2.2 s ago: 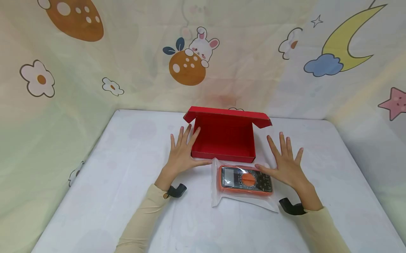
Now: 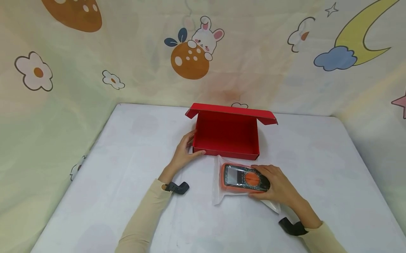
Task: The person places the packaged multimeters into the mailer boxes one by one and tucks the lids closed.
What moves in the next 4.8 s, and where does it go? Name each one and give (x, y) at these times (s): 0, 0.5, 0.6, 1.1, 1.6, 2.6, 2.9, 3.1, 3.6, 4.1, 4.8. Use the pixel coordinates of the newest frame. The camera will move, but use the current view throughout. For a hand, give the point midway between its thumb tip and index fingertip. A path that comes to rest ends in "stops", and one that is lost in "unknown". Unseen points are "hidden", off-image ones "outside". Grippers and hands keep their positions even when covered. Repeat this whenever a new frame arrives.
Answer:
orange multimeter in clear bag: (246, 179) (248, 175) (248, 171) (247, 155) (244, 142) (234, 137) (231, 136) (228, 136) (226, 135) stops
right hand: (253, 183) (256, 178) (257, 175) (256, 159) (252, 146) (241, 138) (238, 136) (235, 136) (231, 136) stops

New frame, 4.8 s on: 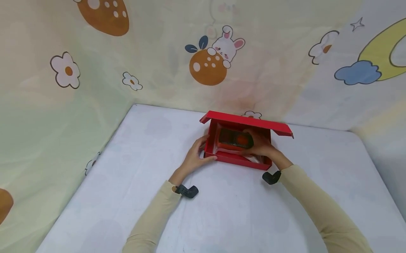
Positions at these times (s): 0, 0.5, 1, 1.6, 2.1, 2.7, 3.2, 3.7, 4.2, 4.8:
orange multimeter in clear bag: (238, 141) (240, 141) (242, 143) (244, 144) (253, 148) stops
left hand: (214, 147) (214, 147) (214, 147) (212, 145) (208, 133) (211, 127) (216, 124) (220, 125) (219, 124) (214, 129)
right hand: (243, 143) (242, 142) (246, 142) (257, 144) (288, 145) (288, 139) (286, 133) (285, 130) (283, 129) (283, 136)

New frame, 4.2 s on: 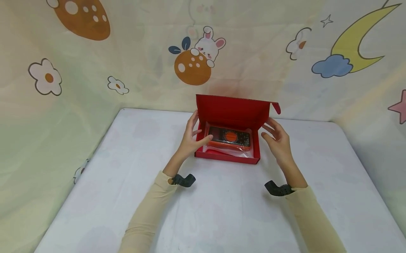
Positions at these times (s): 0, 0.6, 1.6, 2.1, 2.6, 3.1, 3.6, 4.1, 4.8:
red mailer box: (228, 134) (228, 136) (228, 138) (228, 139) (228, 140) stops
left hand: (206, 123) (201, 128) (199, 134) (197, 136) (196, 143) (197, 151) (197, 156) (197, 157) (198, 160)
right hand: (267, 124) (267, 130) (266, 143) (270, 145) (267, 154) (266, 161) (264, 166) stops

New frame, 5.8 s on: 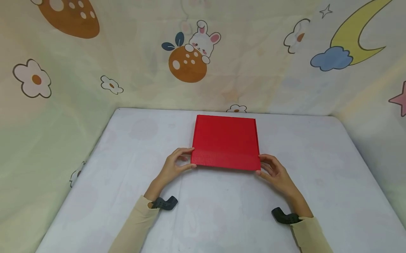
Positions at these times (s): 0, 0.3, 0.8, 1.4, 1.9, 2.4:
right hand: (261, 166) (261, 166) (260, 166) (256, 161) (255, 159) (253, 157)

